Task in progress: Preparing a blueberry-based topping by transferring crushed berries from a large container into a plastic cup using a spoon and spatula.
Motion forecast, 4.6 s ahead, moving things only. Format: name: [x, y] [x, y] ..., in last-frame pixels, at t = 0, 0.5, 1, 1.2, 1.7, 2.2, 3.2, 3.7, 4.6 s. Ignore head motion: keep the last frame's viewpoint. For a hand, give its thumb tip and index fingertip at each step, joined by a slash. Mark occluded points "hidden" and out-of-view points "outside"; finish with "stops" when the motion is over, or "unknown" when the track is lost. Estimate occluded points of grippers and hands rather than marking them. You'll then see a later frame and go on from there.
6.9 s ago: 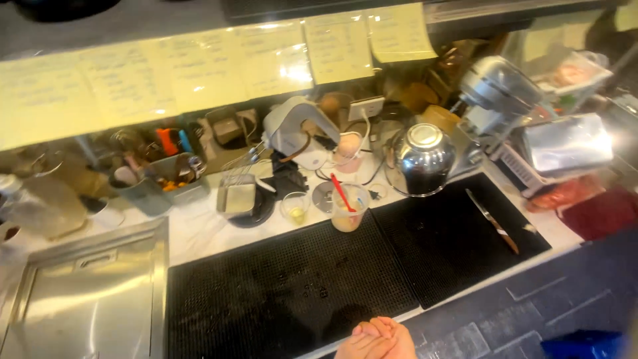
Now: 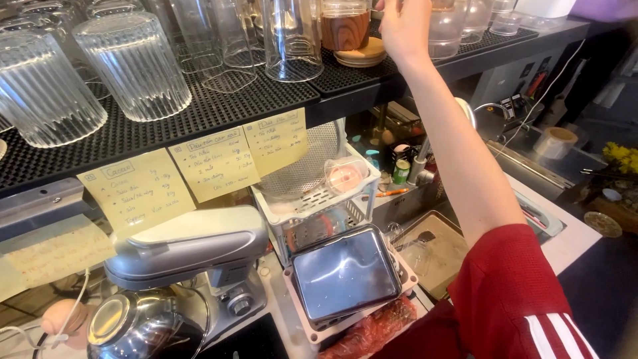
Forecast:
clear plastic cup: [346, 176] [346, 176] [346, 176] [346, 176] [346, 176] [346, 176] [351, 194] [358, 253] outside
right hand: outside/[382, 8] [382, 8]/[378, 18] unknown

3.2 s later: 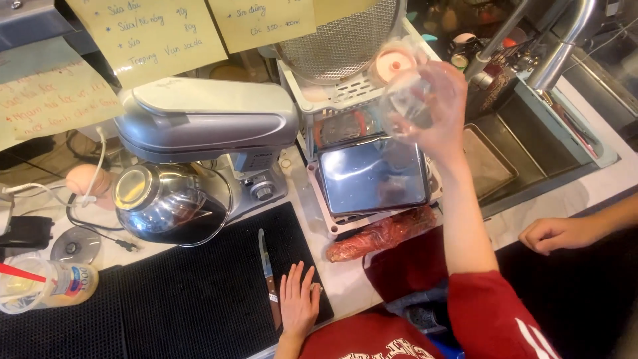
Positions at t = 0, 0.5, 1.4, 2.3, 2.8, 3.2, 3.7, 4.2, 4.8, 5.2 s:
clear plastic cup: [416, 103] [426, 181] outside outside outside outside hidden hidden hidden hidden
left hand: [317, 286]/[311, 268] [316, 286]/[311, 268] outside/[401, 356] outside outside outside outside unknown
right hand: [392, 118]/[430, 70] [380, 196]/[454, 146] outside outside outside outside outside outside unknown

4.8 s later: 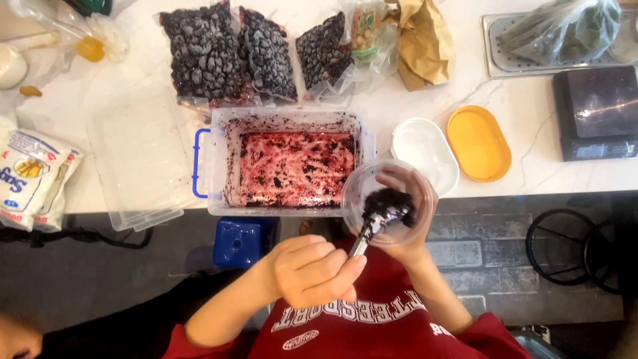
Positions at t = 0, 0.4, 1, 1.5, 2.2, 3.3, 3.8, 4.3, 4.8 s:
clear plastic cup: [388, 203] [384, 204] [411, 155] [401, 73] [433, 70] stops
metal spoon: [372, 225] [363, 219] [309, 155] [267, 141] [357, 127] [358, 172] [368, 147] [308, 160] [287, 178]
large clear container with blue handles: [291, 163] [291, 163] [291, 163] [291, 163] [314, 136] [321, 150] [325, 137] [324, 141] [316, 143]
left hand: [366, 279]/[362, 254] [359, 281]/[357, 254] [244, 163]/[271, 161] [213, 156]/[234, 151] [358, 129]/[357, 130] [350, 173]/[352, 169] [365, 161]/[364, 154] [305, 175]/[308, 167] [285, 188]/[283, 187]
right hand: [354, 232]/[415, 172] [355, 230]/[405, 172] [383, 168]/[431, 127] [392, 101]/[413, 55] [400, 151]/[387, 145] [415, 147]/[395, 146] [416, 135]/[397, 130] [420, 134]/[403, 134] [414, 134]/[397, 139]

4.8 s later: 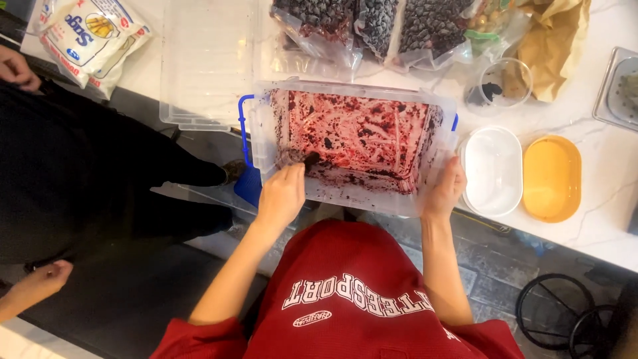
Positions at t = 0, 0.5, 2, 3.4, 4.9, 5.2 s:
metal spoon: [307, 164] [317, 166] [351, 180] [498, 117] [435, 102] [435, 102]
large clear container with blue handles: [351, 146] [354, 143] [341, 154] [333, 157] stops
white oval tub: [491, 171] [491, 171] [491, 171] [491, 171] [610, 228] [399, 206]
yellow oval lid: [551, 177] [551, 177] [551, 177] [551, 177] [551, 177] [594, 226]
left hand: [301, 172]/[300, 170] [306, 175]/[307, 169] [345, 181]/[345, 179] [476, 98]/[480, 101] [519, 248]/[502, 204] [366, 229]/[370, 215]
right hand: [457, 161]/[436, 158] [459, 164]/[439, 165] [447, 165]/[431, 155] [494, 192]/[478, 178] [509, 250]/[606, 242] [519, 240]/[545, 236]

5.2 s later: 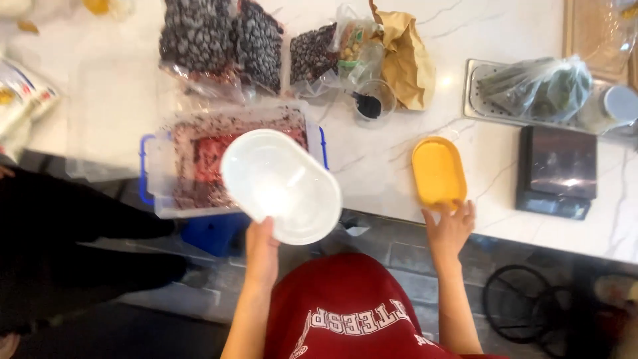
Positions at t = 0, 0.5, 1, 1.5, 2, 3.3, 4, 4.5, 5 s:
clear plastic cup: [373, 102] [373, 102] [373, 102] [373, 102] [373, 102] [373, 102] [308, 192] [315, 193] hidden
metal spoon: [362, 101] [362, 101] [362, 101] [362, 101] [362, 101] [362, 101] [285, 191] [304, 189] hidden
white oval tub: [281, 186] [223, 323] outside outside hidden hidden hidden hidden hidden
yellow oval lid: [439, 174] [308, 303] outside outside outside hidden hidden hidden hidden
left hand: [273, 220]/[281, 208] outside outside outside unknown
right hand: [426, 210]/[443, 201] [295, 346]/[292, 339] outside outside outside outside [277, 198]/[329, 192] [327, 312]/[363, 305] outside

